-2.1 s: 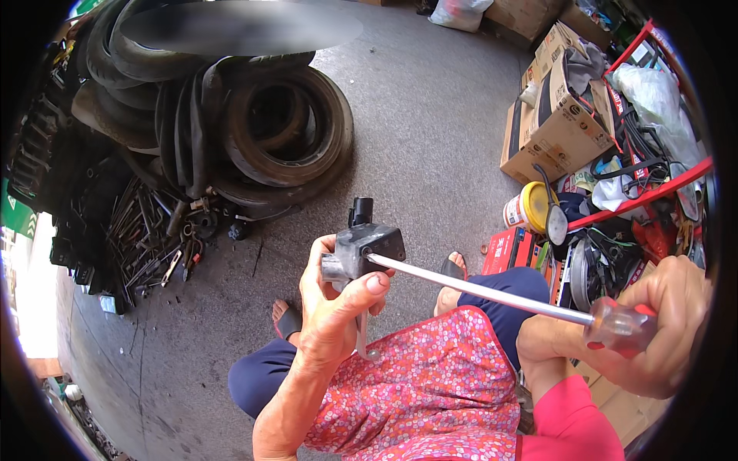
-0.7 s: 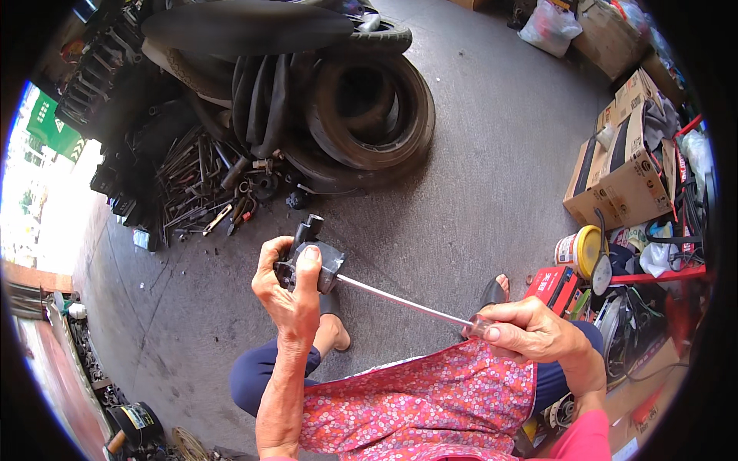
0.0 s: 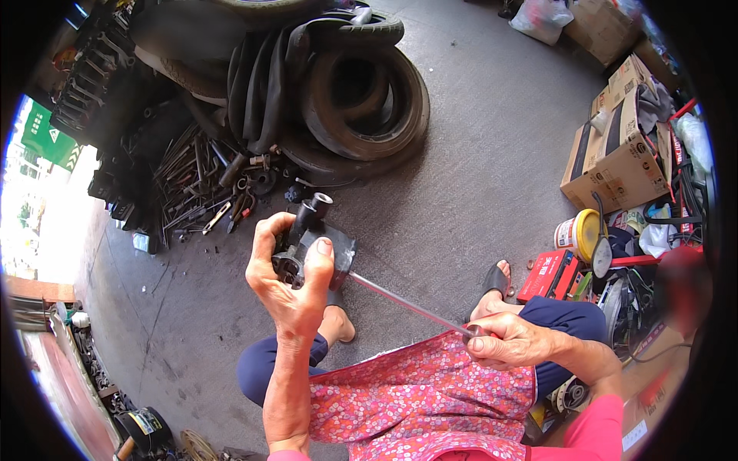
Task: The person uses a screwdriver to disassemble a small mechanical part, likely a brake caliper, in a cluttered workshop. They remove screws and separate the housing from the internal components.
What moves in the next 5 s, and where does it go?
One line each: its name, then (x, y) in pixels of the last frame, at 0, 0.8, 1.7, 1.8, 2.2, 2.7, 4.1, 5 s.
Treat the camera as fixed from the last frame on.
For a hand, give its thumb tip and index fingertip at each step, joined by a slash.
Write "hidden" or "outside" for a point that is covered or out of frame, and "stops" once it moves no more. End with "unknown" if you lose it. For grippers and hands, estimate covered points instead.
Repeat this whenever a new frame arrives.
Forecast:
black brake master cylinder with silver lever: (318, 249) (309, 261) (343, 259) (346, 258) (344, 254) (335, 246) (334, 248) (334, 256)
long screwdriver with red and clear handle: (444, 323) (442, 341) (460, 336) (459, 341) (459, 332) (458, 320) (472, 322) (502, 294)
left hand: (323, 243)/(300, 226) (311, 249)/(296, 236) (341, 232)/(341, 223) (343, 232)/(339, 224) (343, 230)/(337, 224) (332, 225)/(330, 219) (320, 215)/(326, 215) (315, 212)/(334, 221)
right hand: (472, 345)/(481, 359) (459, 379)/(490, 382) (478, 365)/(498, 376) (474, 371)/(498, 385) (470, 368)/(501, 370) (469, 361)/(494, 343) (509, 345)/(521, 351) (541, 348)/(557, 321)

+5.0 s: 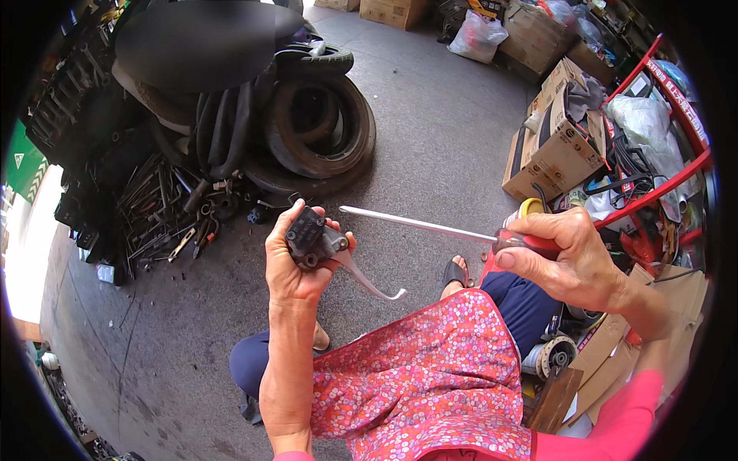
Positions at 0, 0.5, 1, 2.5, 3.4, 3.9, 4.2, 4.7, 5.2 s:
black brake master cylinder with silver lever: (314, 240) (316, 239) (326, 240) (342, 236) (339, 234) (345, 236) (349, 238) (357, 242) (372, 247)
long screwdriver with red and clear handle: (459, 232) (443, 242) (449, 283) (462, 241) (460, 230) (461, 238) (466, 244) (475, 226) (481, 196)
left hand: (295, 203)/(311, 210) (295, 202)/(315, 210) (316, 208)/(317, 207) (329, 210)/(329, 214) (327, 206)/(327, 213) (330, 209)/(333, 214) (337, 209)/(339, 217) (338, 218)/(350, 228) (355, 224)/(373, 233)
right hand: (503, 262)/(511, 246) (486, 269)/(494, 250) (497, 295)/(496, 327) (496, 251)/(501, 236) (501, 248)/(513, 219) (508, 259)/(516, 226) (507, 271)/(520, 240) (525, 222)/(528, 225) (509, 174)/(528, 167)

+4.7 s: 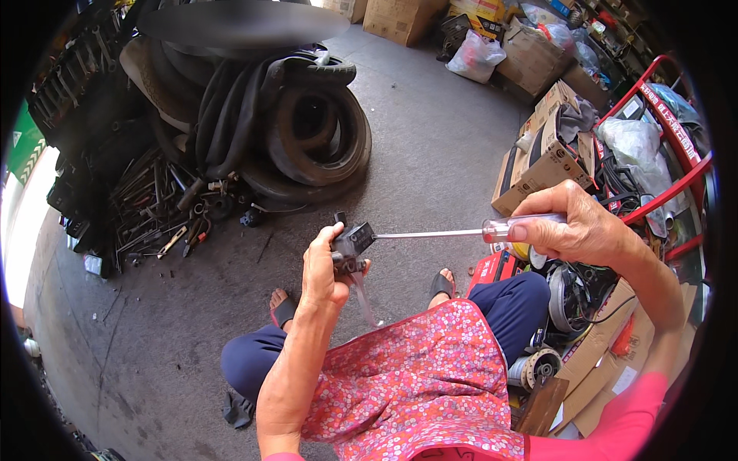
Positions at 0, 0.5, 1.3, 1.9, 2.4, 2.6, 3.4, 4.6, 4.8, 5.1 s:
black brake master cylinder with silver lever: (353, 247) (367, 252) (373, 254) (377, 253) (375, 252) (375, 253) (379, 252) (374, 251) (372, 252) (379, 253)
long screwdriver with red and clear handle: (470, 232) (477, 203) (487, 196) (494, 192) (494, 187) (494, 189) (497, 183) (493, 180) (493, 182) (494, 175)
left hand: (336, 222)/(347, 232) (352, 229)/(369, 238) (360, 226)/(377, 239) (364, 223)/(381, 241) (360, 219)/(383, 240) (358, 220)/(384, 242) (359, 218)/(387, 243) (356, 217)/(382, 241) (354, 217)/(383, 241) (358, 218)/(388, 243)
right hand: (517, 228)/(519, 232) (504, 183)/(521, 178) (522, 187)/(524, 159) (529, 183)/(541, 159) (538, 180)/(544, 142) (527, 157)/(540, 146) (536, 177)/(541, 141) (531, 150)/(545, 137) (533, 164)/(546, 141) (528, 153)/(537, 126)

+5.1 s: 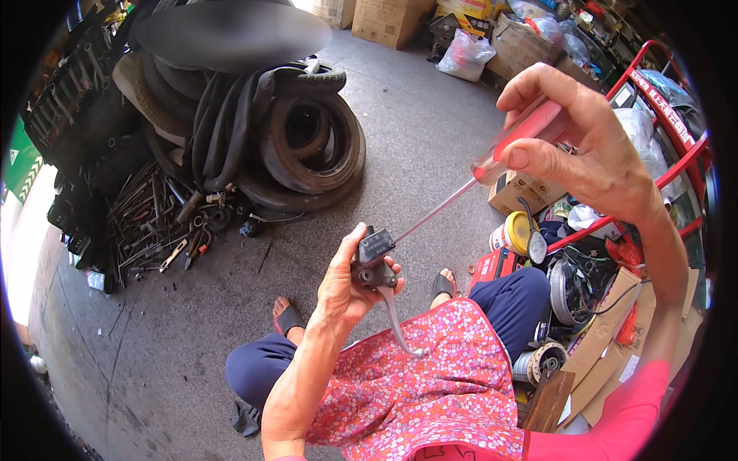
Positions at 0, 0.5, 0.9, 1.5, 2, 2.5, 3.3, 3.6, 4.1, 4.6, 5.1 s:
black brake master cylinder with silver lever: (375, 258) (379, 256) (364, 252) (364, 253) (364, 253) (361, 248) (361, 245) (356, 243) (355, 238) (353, 237) (359, 242)
long screwdriver with red and clear handle: (481, 176) (487, 179) (468, 167) (459, 185) (468, 195) (471, 251) (469, 257) (461, 253) stops
left hand: (353, 225)/(383, 248) (357, 221)/(387, 245) (339, 219)/(367, 239) (342, 220)/(369, 239) (347, 222)/(364, 237) (349, 229)/(350, 236) (351, 227)/(353, 230) (346, 226)/(346, 227) (343, 221)/(345, 221) (343, 222)/(343, 223) (349, 226)/(349, 228)
right hand: (513, 153)/(521, 125) (543, 169)/(542, 128) (529, 143)/(527, 109) (517, 161)/(519, 135) (529, 192)/(533, 160) (517, 249)/(518, 257) (508, 271)/(518, 256) (505, 262)/(506, 248) (505, 262)/(512, 238) (504, 270)/(510, 243) (511, 254)/(508, 228)

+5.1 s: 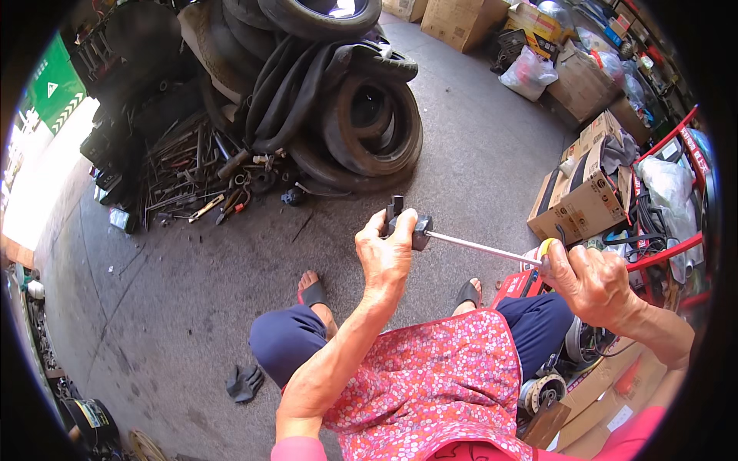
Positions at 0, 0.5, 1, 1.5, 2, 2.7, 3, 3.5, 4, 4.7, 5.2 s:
black brake master cylinder with silver lever: (415, 230) (415, 228) (411, 224) (413, 224) (415, 223) (412, 222) (413, 222) (411, 223) (411, 224) (403, 247) (418, 248)
long screwdriver with red and clear handle: (517, 257) (518, 255) (515, 254) (516, 263) (519, 261) (519, 250) (521, 251) (524, 252) (526, 253) (533, 203) (543, 192)
left hand: (410, 212)/(407, 215) (408, 209)/(406, 213) (405, 205)/(403, 209) (407, 206)/(407, 207) (411, 204)/(410, 209) (406, 203)/(406, 212) (405, 203)/(406, 211) (403, 203)/(405, 212) (402, 203)/(404, 213) (397, 219)/(404, 231) (412, 216)/(420, 231)
right hand: (556, 272)/(561, 247) (558, 273)/(567, 251) (560, 275)/(561, 257) (559, 285)/(553, 293) (562, 295)/(562, 263) (579, 264)/(569, 263) (566, 287)/(570, 253) (579, 278)/(578, 253) (581, 299)/(590, 253) (537, 198)/(568, 159) (560, 183)/(571, 150)

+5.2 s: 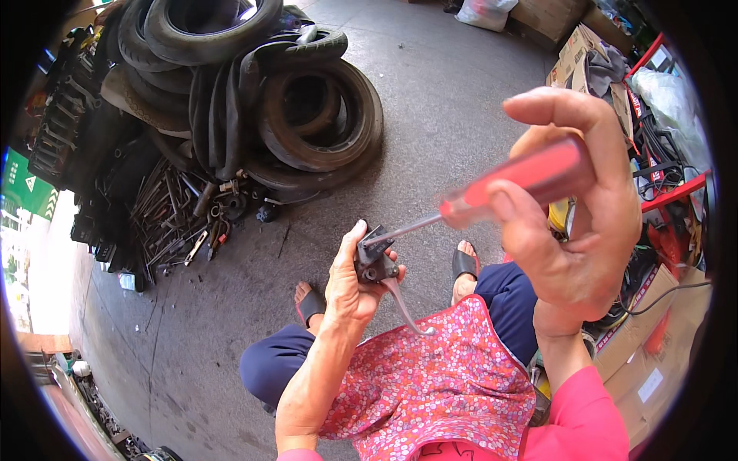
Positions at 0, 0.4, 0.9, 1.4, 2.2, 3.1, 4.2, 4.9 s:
long screwdriver with red and clear handle: (473, 205) (477, 211) (479, 209) (475, 205) (492, 205) (530, 198) (516, 213) (502, 203)
left hand: (358, 225)/(375, 236) (370, 226)/(379, 237) (362, 224)/(378, 240) (357, 228)/(377, 243) (350, 229)/(388, 243) (341, 228)/(389, 243) (350, 229)/(382, 243) (348, 225)/(373, 241)
right hand: (503, 183)/(521, 112) (535, 194)/(560, 122) (540, 182)/(549, 110) (513, 199)/(543, 102) (561, 194)/(567, 86) (630, 174)/(618, 89) (597, 204)/(601, 102) (568, 156)/(575, 119)

